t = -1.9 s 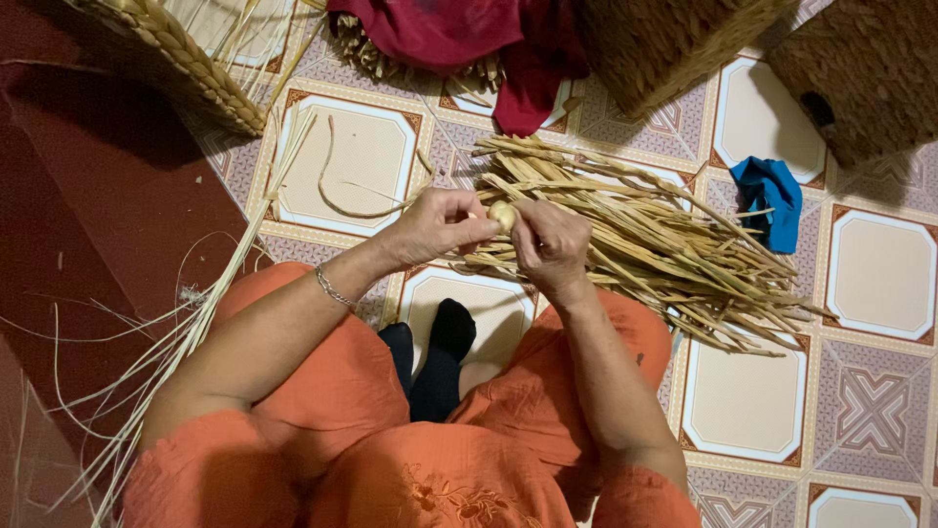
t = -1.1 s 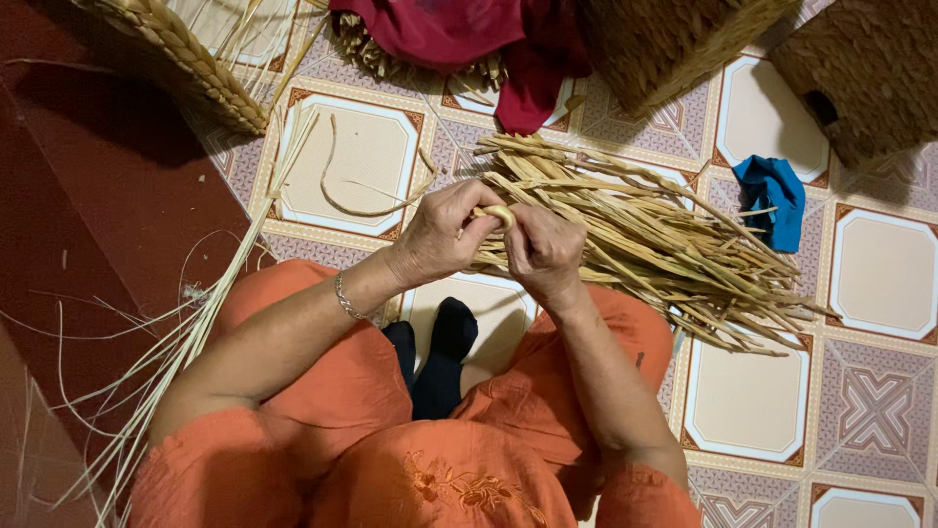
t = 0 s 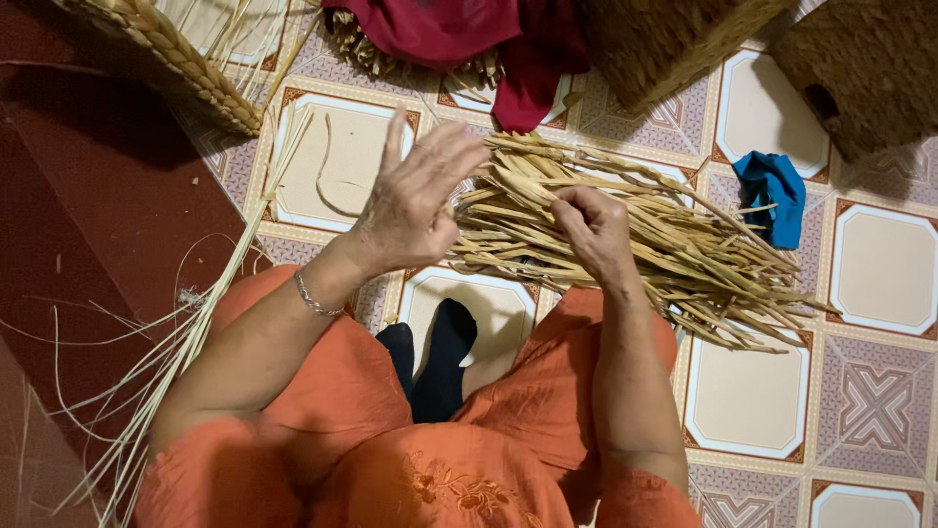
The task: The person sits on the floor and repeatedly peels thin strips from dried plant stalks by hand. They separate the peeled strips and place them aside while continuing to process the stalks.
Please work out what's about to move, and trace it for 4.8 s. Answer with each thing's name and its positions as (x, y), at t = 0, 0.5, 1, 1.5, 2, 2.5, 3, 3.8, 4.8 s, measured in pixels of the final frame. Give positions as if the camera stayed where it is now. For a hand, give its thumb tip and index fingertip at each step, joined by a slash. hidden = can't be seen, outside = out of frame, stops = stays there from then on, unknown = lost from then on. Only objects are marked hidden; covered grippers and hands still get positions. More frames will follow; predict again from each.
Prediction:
dried plant stalk: (531, 191) (513, 214) (504, 208) (506, 209) (500, 207) (500, 210) (501, 218) (500, 220) (529, 200)
left hand: (437, 205)/(479, 152) (470, 227)/(484, 186) (465, 199)/(469, 184) (468, 201)/(473, 194) (469, 203)/(466, 220) (471, 205)/(476, 196) (486, 220)/(481, 233) (498, 227)/(499, 217) (467, 208)/(479, 185)
right hand: (559, 202)/(553, 205) (547, 215)/(540, 219) (529, 216)/(524, 230) (542, 215)/(535, 221) (525, 211)/(522, 204) (522, 220)/(516, 234) (522, 215)/(519, 218) (507, 217)/(510, 217) (606, 200)/(613, 201)

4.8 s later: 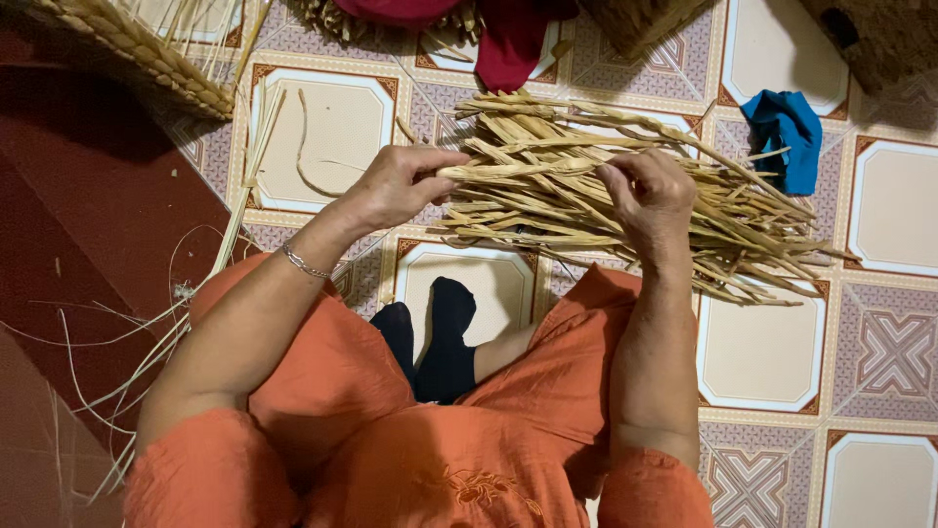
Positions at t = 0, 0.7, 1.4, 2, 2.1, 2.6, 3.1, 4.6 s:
dried plant stalk: (520, 170) (547, 169) (521, 151) hidden hidden hidden hidden hidden
dried plant stalk: hidden hidden hidden hidden hidden hidden (519, 177) (487, 213)
left hand: (454, 184)/(465, 158) (461, 172)/(460, 169) (465, 140)/(472, 115) (462, 166)/(475, 155) (462, 166)/(478, 142) (485, 166)/(494, 150) (480, 175)/(488, 151) (464, 216)/(459, 233)
right hand: (604, 165)/(611, 166) (645, 163)/(649, 167) (547, 222)/(538, 198) (556, 188)/(555, 169) (556, 191)/(556, 172) (560, 191)/(554, 189) (544, 201)/(541, 181) (512, 210)/(510, 206)

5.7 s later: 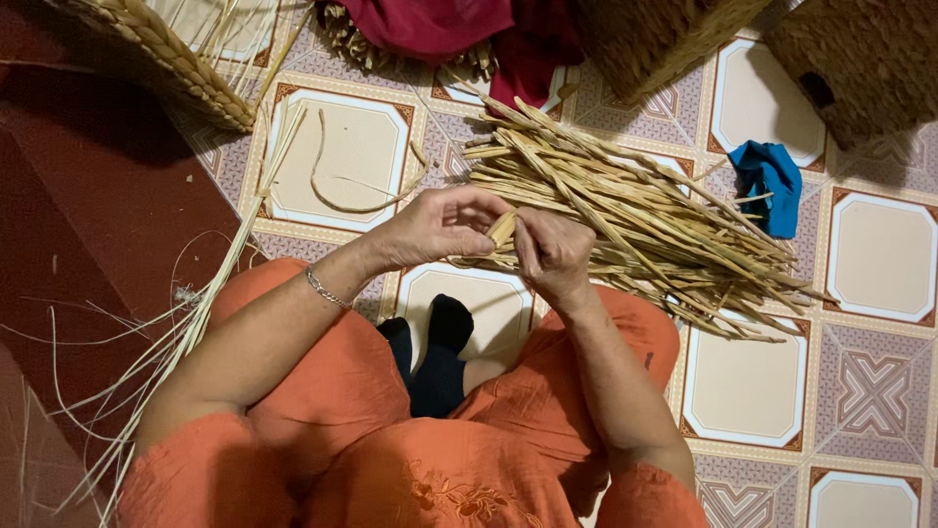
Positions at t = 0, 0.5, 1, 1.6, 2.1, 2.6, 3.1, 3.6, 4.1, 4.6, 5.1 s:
dried plant stalk: (503, 227) (505, 232) (498, 218) (537, 180) (502, 202) (506, 200) (505, 196) (508, 196) (515, 219) (511, 220) (512, 200)
left hand: (490, 246)/(504, 211) (503, 247)/(507, 225) (494, 221)/(493, 219) (434, 183)/(447, 172) (472, 215)/(482, 178) (450, 191)/(475, 175) (473, 200)/(479, 200) (464, 198)/(481, 182) (502, 232)/(500, 210) (509, 232)/(512, 210) (490, 198)/(500, 196)
right hand: (515, 215)/(512, 210) (510, 222)/(513, 213) (501, 211)/(501, 205) (613, 195)/(617, 192) (520, 209)/(519, 205) (531, 214)/(525, 213) (528, 198)/(528, 195) (532, 203)/(528, 208) (528, 210)/(528, 207) (522, 214)/(520, 208) (521, 202)/(527, 198)

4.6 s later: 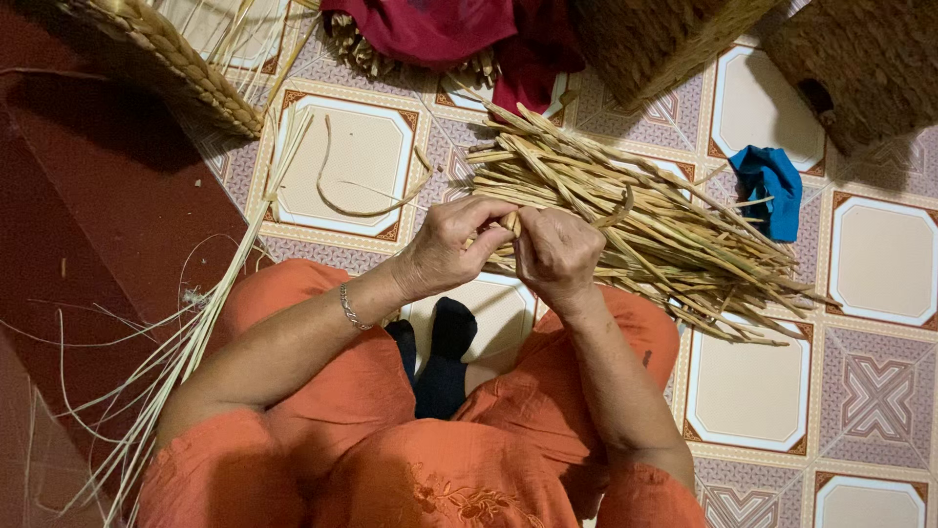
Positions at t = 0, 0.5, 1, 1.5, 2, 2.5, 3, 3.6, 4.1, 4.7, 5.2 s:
dried plant stalk: (511, 221) (512, 202) (548, 178) (537, 169) hidden hidden hidden hidden hidden hidden hidden
dried plant stalk: hidden hidden hidden hidden hidden (525, 187) (514, 180) (494, 214) (499, 214) (505, 216) (497, 211)
left hand: (509, 233)/(512, 212) (490, 201)/(500, 199) (478, 157)/(480, 166) (481, 168)/(487, 162) (484, 197)/(505, 190) (481, 184)/(487, 180) (484, 152)/(490, 158) (471, 193)/(470, 179) (468, 214)/(466, 228) (472, 212)/(469, 209) (468, 186)/(470, 190)
right hand: (522, 216)/(520, 209) (521, 204)/(527, 200) (620, 189)/(630, 195) (551, 217)/(546, 213) (565, 219)/(555, 192) (553, 218)/(553, 208) (538, 201)/(535, 192) (512, 238)/(505, 236) (535, 216)/(524, 214) (534, 223)/(527, 231) (516, 230)/(507, 229)

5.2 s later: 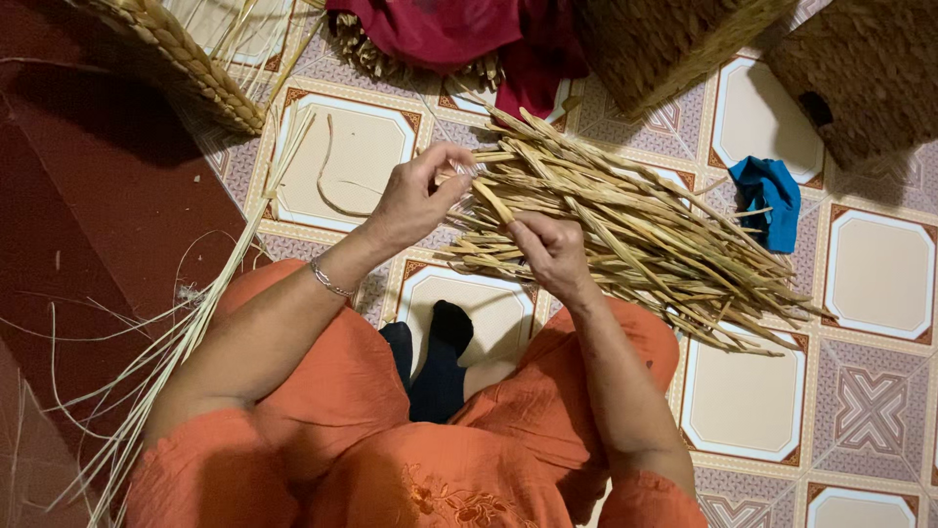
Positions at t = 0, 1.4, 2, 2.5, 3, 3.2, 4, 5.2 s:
dried plant stalk: (495, 202) (511, 229) (505, 228) (493, 200) (507, 205) (503, 208) (506, 205) (569, 203)
left hand: (467, 177)/(469, 180) (504, 242)/(512, 212) (505, 235)/(502, 228) (463, 193)/(476, 184) (382, 151)/(415, 127) (469, 212)/(489, 164) (478, 214)/(474, 216) (471, 192)/(462, 198)
right hand: (514, 223)/(505, 221) (522, 219)/(515, 215) (510, 228)/(506, 223) (497, 231)/(502, 191) (539, 219)/(535, 219) (529, 219)/(524, 220) (528, 207)/(526, 205) (664, 208)/(669, 203)

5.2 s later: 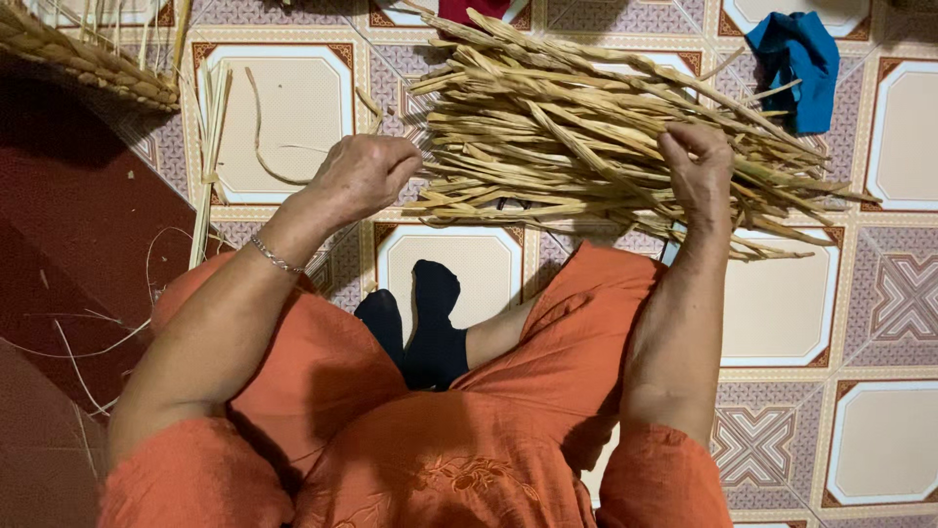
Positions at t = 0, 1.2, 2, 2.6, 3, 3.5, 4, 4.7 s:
dried plant stalk: (539, 151) (481, 177) hidden hidden hidden hidden hidden hidden
dried plant stalk: hidden hidden (472, 182) (417, 160) (395, 164) (384, 193) (401, 183) (411, 185)
left hand: (417, 159)/(410, 167) (405, 176)/(393, 176) (409, 192)/(403, 187) (347, 145)/(347, 139) (319, 159)/(334, 148) (311, 187)/(316, 164) (309, 198)/(317, 163) (369, 199)/(382, 226)
right hand: (659, 136)/(665, 128) (515, 178)/(525, 163) (516, 164)/(520, 157) (465, 182)/(458, 159) (460, 167)/(455, 182) (428, 209)/(423, 212) (453, 184)/(449, 190) (439, 169)/(440, 167)

